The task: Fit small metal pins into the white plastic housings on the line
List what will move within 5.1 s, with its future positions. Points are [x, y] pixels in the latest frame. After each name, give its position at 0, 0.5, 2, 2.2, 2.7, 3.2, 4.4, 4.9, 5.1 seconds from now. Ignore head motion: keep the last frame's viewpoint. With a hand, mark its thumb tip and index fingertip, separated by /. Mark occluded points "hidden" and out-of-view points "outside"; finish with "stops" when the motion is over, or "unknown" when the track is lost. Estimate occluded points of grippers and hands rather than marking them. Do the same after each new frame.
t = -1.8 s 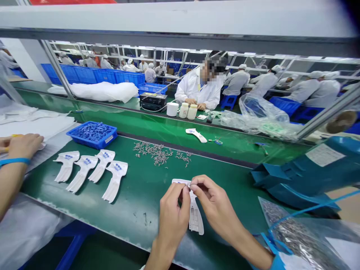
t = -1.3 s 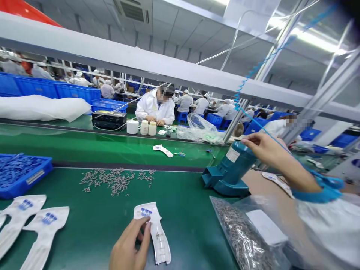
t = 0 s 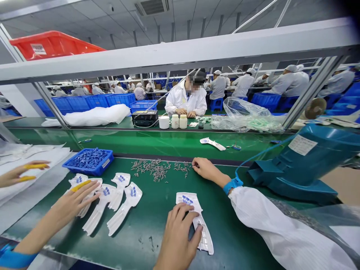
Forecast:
white plastic housing: [195, 219] [196, 220] [194, 216] [193, 215] [192, 214] [189, 214] [177, 203] [198, 132] [211, 146]
white plastic housing: [126, 207] [126, 207] [126, 207] [126, 207] [126, 207] [126, 207] [126, 207] [130, 200] [136, 208]
left hand: [198, 227]/[202, 218] [197, 227]/[203, 219] [217, 253]/[202, 212] [218, 254]/[203, 212] [218, 253]/[202, 214] [218, 253]/[203, 214] [209, 232]/[194, 200] [126, 213]/[130, 203] [137, 222]/[142, 212]
right hand: [194, 166]/[193, 167] [193, 170]/[191, 168] [202, 223]/[206, 231] [202, 222]/[206, 232] [202, 220]/[206, 232] [203, 220]/[207, 231] [197, 214]/[196, 215] [208, 148]/[203, 148] [201, 163]/[198, 161]

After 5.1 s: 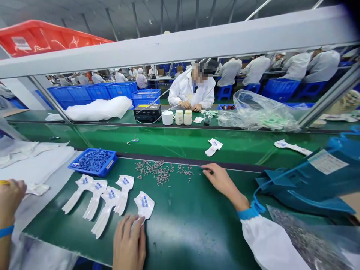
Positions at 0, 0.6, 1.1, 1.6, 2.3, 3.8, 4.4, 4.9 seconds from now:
white plastic housing: [142, 211] [206, 231] [204, 230] [203, 230] [203, 229] [202, 232] hidden hidden
left hand: [143, 227]/[147, 217] [207, 246]/[198, 216] [215, 256]/[200, 215] stops
right hand: [206, 168]/[203, 165] [208, 212]/[207, 215] [209, 236]/[209, 245] [211, 235]/[212, 243] [213, 235]/[212, 239] [200, 211]/[199, 215] [210, 236]/[215, 245] [211, 236]/[215, 246]

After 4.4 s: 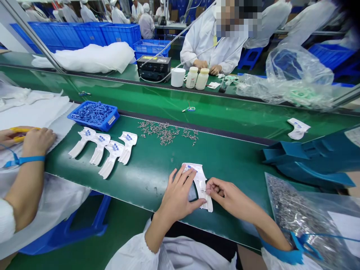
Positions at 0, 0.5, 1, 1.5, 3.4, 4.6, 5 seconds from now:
white plastic housing: hidden hidden [201, 182] [202, 184] [263, 109] stops
white plastic housing: [127, 147] [127, 147] [127, 147] [127, 147] [188, 174] [196, 178] [196, 178]
right hand: [206, 188]/[208, 195] [206, 189]/[208, 196] [207, 189]/[209, 193] [208, 189]/[205, 183] [203, 139]/[202, 139] [201, 160]/[199, 161] [195, 173]/[194, 178]

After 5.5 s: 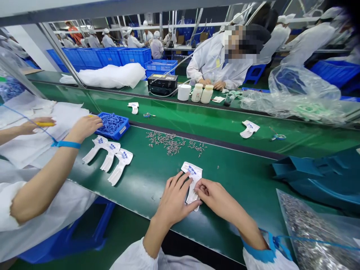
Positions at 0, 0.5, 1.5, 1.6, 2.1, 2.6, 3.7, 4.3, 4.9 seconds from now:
white plastic housing: [193, 183] [191, 182] [194, 184] [195, 183] [193, 181] [191, 180] [229, 123] [263, 127] [263, 127]
white plastic housing: [120, 166] [120, 166] [120, 166] [120, 166] [120, 166] [120, 166] [118, 164] [172, 181] [198, 186]
left hand: [200, 204]/[195, 180] [200, 204]/[195, 180] [199, 201]/[195, 180] [199, 201]/[195, 180] [199, 201]/[195, 180] [199, 201]/[195, 180] [138, 171]/[134, 163] [175, 199]/[182, 190] [200, 201]/[204, 196]
right hand: [197, 189]/[198, 195] [196, 186]/[197, 192] [219, 168]/[216, 166] [218, 166]/[215, 167] [198, 193]/[198, 198] [197, 190]/[200, 190] [218, 136]/[217, 139] [212, 152]/[208, 150] [206, 197]/[203, 201]

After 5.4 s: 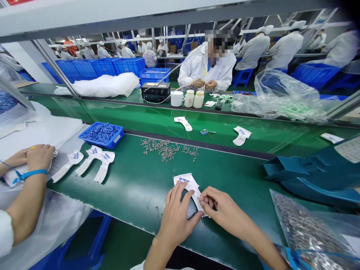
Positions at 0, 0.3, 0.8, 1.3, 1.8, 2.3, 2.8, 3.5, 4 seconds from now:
right hand: [202, 201]/[202, 206] [198, 198]/[200, 203] [197, 196]/[199, 201] [198, 198]/[202, 197] [194, 163]/[191, 163] [206, 187]/[203, 191] [209, 191]/[202, 188] [203, 199]/[205, 204] [199, 197]/[200, 204]

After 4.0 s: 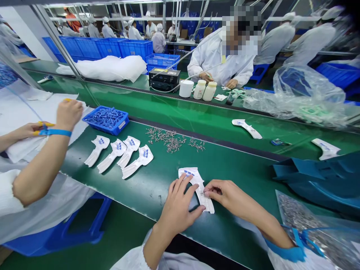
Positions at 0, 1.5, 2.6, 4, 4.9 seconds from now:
white plastic housing: [199, 187] [277, 137] stops
white plastic housing: [139, 161] [140, 161] [199, 190] stops
left hand: [203, 208]/[200, 188] [139, 174]/[139, 165] [197, 207]/[200, 188] [199, 208]/[200, 191] [188, 198]/[191, 199]
right hand: [204, 190]/[205, 197] [222, 138]/[219, 136] [204, 198]/[204, 203] [199, 157]/[194, 152] [191, 191]/[189, 188]

